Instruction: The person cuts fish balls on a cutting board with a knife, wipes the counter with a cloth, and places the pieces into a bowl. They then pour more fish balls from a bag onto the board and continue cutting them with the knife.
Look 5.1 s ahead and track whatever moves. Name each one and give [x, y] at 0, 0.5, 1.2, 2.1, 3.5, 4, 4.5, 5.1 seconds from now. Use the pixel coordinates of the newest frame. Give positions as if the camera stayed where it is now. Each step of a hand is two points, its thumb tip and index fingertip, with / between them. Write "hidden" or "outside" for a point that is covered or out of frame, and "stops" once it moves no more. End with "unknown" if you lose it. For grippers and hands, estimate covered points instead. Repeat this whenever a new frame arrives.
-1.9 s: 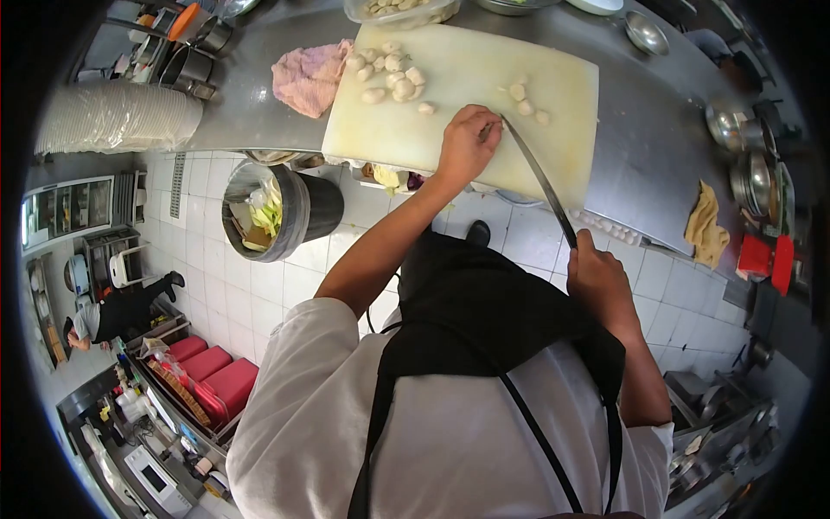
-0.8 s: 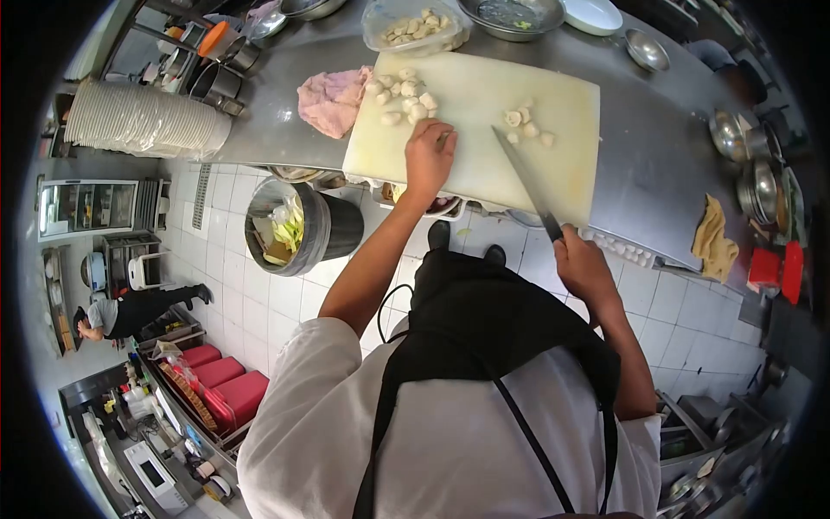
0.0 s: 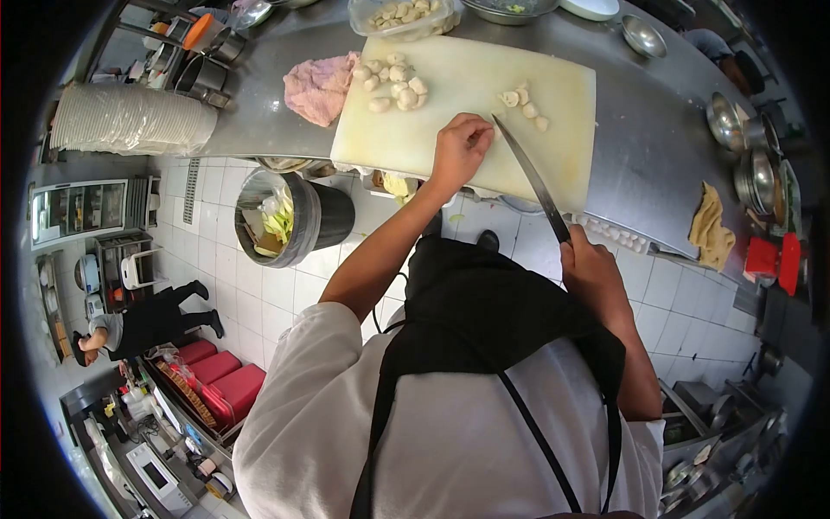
knife with orange handle: [542, 195] [539, 197] [530, 158] [545, 178] [543, 169] [534, 176] [528, 175] [520, 174]
pale fish ball: hidden hidden hidden [450, 98] [498, 125] [489, 127] [487, 128] hidden
left hand: [490, 132]/[490, 127] [489, 132]/[489, 128] [486, 133]/[487, 127] [462, 106]/[451, 87] [494, 130]/[490, 114] [491, 124]/[489, 121] [488, 126]/[487, 120] [438, 76]/[430, 64]
right hand: [568, 245]/[571, 242] [563, 251]/[569, 248] [549, 203]/[555, 196] [562, 218]/[567, 213] [560, 213]/[564, 205] [553, 221]/[558, 214] [543, 214]/[549, 211] [542, 220]/[547, 214]

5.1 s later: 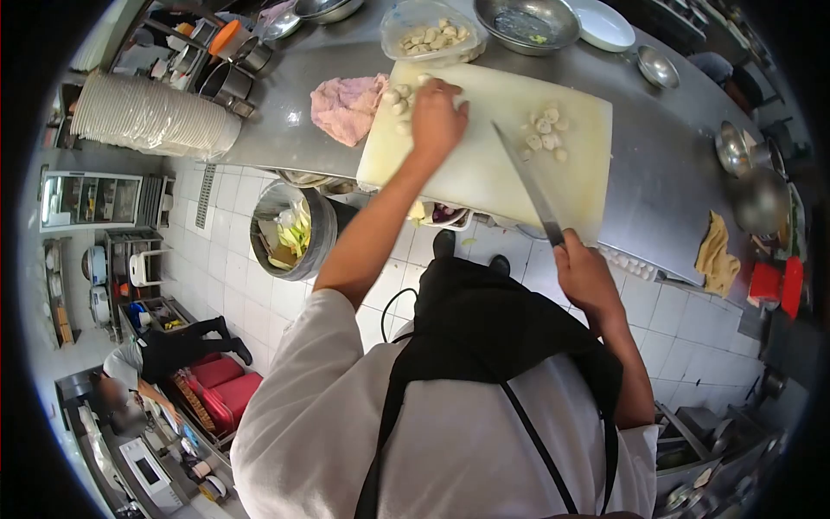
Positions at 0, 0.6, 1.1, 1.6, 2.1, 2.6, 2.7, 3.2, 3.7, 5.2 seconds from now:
knife with orange handle: [539, 205] [556, 209] [559, 209] [562, 210] [567, 228] [560, 229] [560, 227] [545, 202] [532, 233] [557, 232]
pale fish ball: [424, 79] hidden hidden [523, 141] [516, 163] [511, 163] [512, 163] [519, 162] [500, 161] hidden
pale fish ball: hidden hidden hidden [446, 102] [446, 102] [446, 102] [446, 102] [446, 102] hidden [506, 164]
left hand: [465, 106]/[458, 93] [437, 81]/[433, 74] [454, 95]/[462, 86] [520, 149]/[529, 139] [512, 168]/[513, 159] [512, 167]/[513, 160] [512, 167]/[513, 160] [512, 167]/[514, 159] [455, 106]/[455, 94] [505, 165]/[505, 160]
right hand: [559, 249]/[563, 244] [569, 250]/[574, 245] [571, 248]/[577, 246] [574, 246]/[579, 243] [584, 270]/[587, 267] [582, 274]/[585, 274] [582, 272]/[585, 272] [563, 240]/[569, 237] [556, 276]/[560, 274] [578, 275]/[582, 272]

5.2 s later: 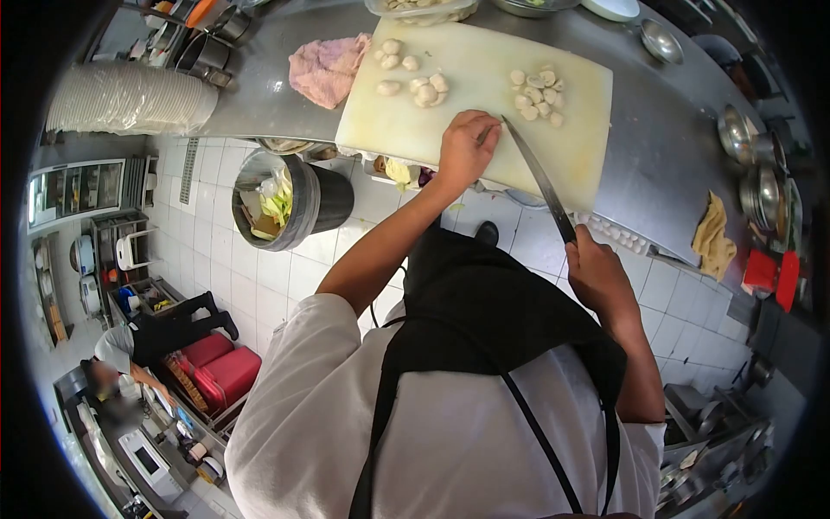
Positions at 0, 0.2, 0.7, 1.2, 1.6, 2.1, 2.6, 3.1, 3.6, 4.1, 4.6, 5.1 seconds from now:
knife with orange handle: [551, 200] [543, 191] [538, 172] [541, 175] [542, 175] [547, 177] [545, 197] [544, 198] [543, 197] [541, 195] [556, 166] [541, 181]
pale fish ball: hidden hidden hidden hidden hidden hidden [480, 125] [483, 121] [486, 121] [485, 120] [497, 117] hidden
left hand: [496, 126]/[496, 122] [496, 127]/[496, 122] [471, 114]/[464, 86] [455, 91]/[458, 72] [455, 90]/[461, 68] [499, 137]/[490, 104] [482, 133]/[480, 122] [481, 127]/[480, 120] [481, 126]/[481, 121] [479, 127]/[479, 121] [491, 126]/[491, 114] [452, 99]/[457, 89]
right hand: [573, 247]/[577, 244] [560, 236]/[565, 233] [559, 221]/[565, 215] [561, 222]/[566, 215] [564, 223]/[570, 220] [567, 220]/[571, 217] [568, 246]/[573, 243] [568, 246]/[573, 245] [566, 241]/[571, 241] [558, 236]/[565, 238] [567, 205]/[573, 206] [559, 222]/[565, 218]

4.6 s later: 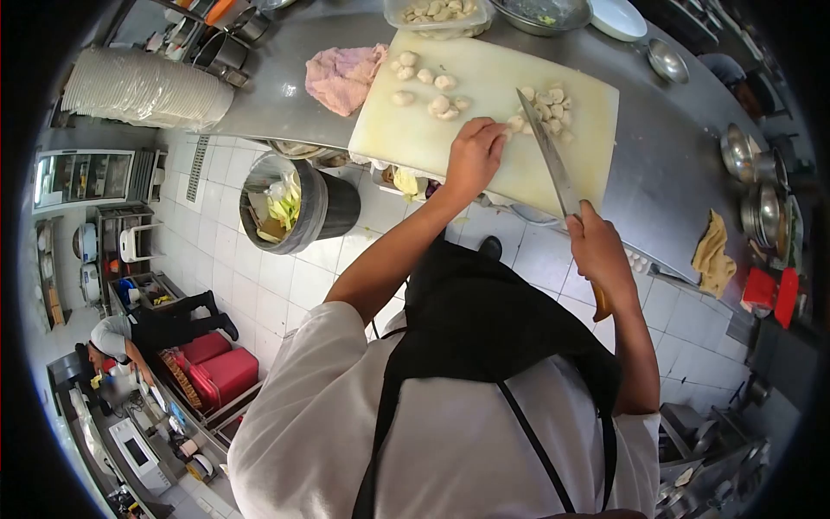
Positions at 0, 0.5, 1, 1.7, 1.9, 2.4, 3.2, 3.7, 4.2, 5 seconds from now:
knife with orange handle: [562, 182] [547, 197] [559, 198] [560, 214] [559, 213] [547, 197] [652, 155] [662, 162] stops
yellow cloth: [712, 256] [712, 256] [712, 256] [712, 256] [712, 256] [712, 256] [712, 256] [712, 256] [712, 256] [719, 236]
medium steel bowl: [738, 153] [738, 153] [738, 153] [738, 153] [738, 153] [738, 153] [738, 153] [732, 154] [769, 215] [769, 215]
left hand: [501, 141]/[501, 128] [464, 113]/[469, 103] [511, 151]/[510, 140] [504, 145]/[505, 138] [503, 145]/[505, 139] [506, 141]/[506, 136] [520, 145]/[520, 130] [609, 113]/[606, 112] [664, 62]/[648, 62] [646, 55]/[640, 49]
right hand: [571, 219]/[577, 221] [563, 235]/[569, 232] [579, 241]/[583, 237] [582, 260]/[586, 257] [580, 257]/[585, 257] [565, 232]/[570, 233] [656, 180]/[663, 186] [729, 161]/[722, 169] [775, 226]/[766, 225] [715, 224]/[730, 223]

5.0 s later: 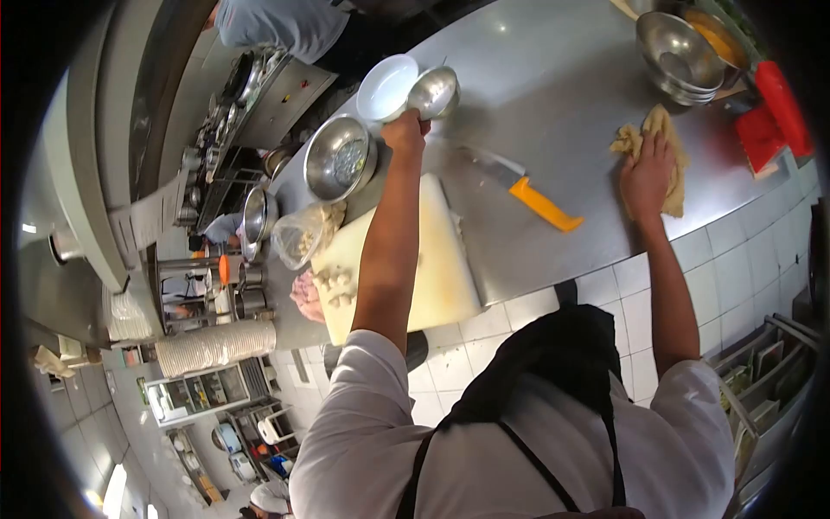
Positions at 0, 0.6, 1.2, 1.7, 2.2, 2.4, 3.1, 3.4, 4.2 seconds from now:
knife with orange handle: [515, 183] [515, 183] [515, 183] [500, 196] [452, 213] [428, 234] [435, 275] [434, 318] [440, 422]
yellow cloth: [652, 158] [639, 159] [597, 36] [557, 66] [563, 51] [523, 31] [450, 124] [462, 168] [616, 115]
small steel bowl: [432, 93] [375, 241] [371, 249] stops
left hand: [416, 110]/[412, 108] [361, 272]/[349, 272] [559, 201]/[518, 196] [532, 233]/[494, 212] [498, 251]/[452, 231] [480, 274]/[432, 257] [482, 314]/[435, 301] [475, 355]/[430, 342] [480, 453]/[442, 446]
right hand: [633, 154]/[648, 131] [611, 147]/[640, 127] [580, 17]/[603, 9] [544, 55]/[535, 46] [557, 20]/[556, 10] [496, 16]/[504, 16] [444, 122]/[428, 124] [454, 167]/[438, 175] [599, 118]/[593, 97]

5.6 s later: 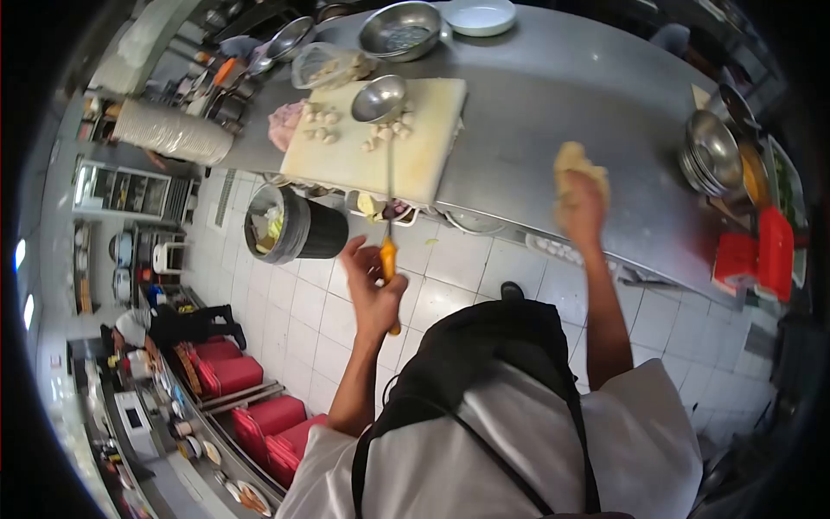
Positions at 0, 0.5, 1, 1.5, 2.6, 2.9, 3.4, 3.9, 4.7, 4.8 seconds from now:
knife with orange handle: [389, 221] [477, 168] [529, 152] [529, 152] [529, 152] [529, 152] [534, 147] [508, 155] [384, 171] [380, 176]
yellow cloth: [578, 182] [577, 172] [593, 169] stops
left hand: [400, 277]/[366, 237] [473, 217]/[448, 180] [439, 157]/[414, 143] [363, 111]/[362, 114] [572, 248]/[572, 253] [492, 312]/[494, 309] [323, 196]/[320, 184] [375, 149]/[353, 111] [329, 146]/[316, 124] [333, 149]/[323, 128]
right hand: [570, 196]/[570, 173] [565, 159]/[569, 147] [515, 172]/[527, 171] [427, 183]/[439, 179] [498, 433]/[496, 430] [543, 360]/[544, 357] [519, 182]/[530, 163] [470, 186]/[485, 167] [365, 195]/[376, 184] [362, 196]/[373, 186]

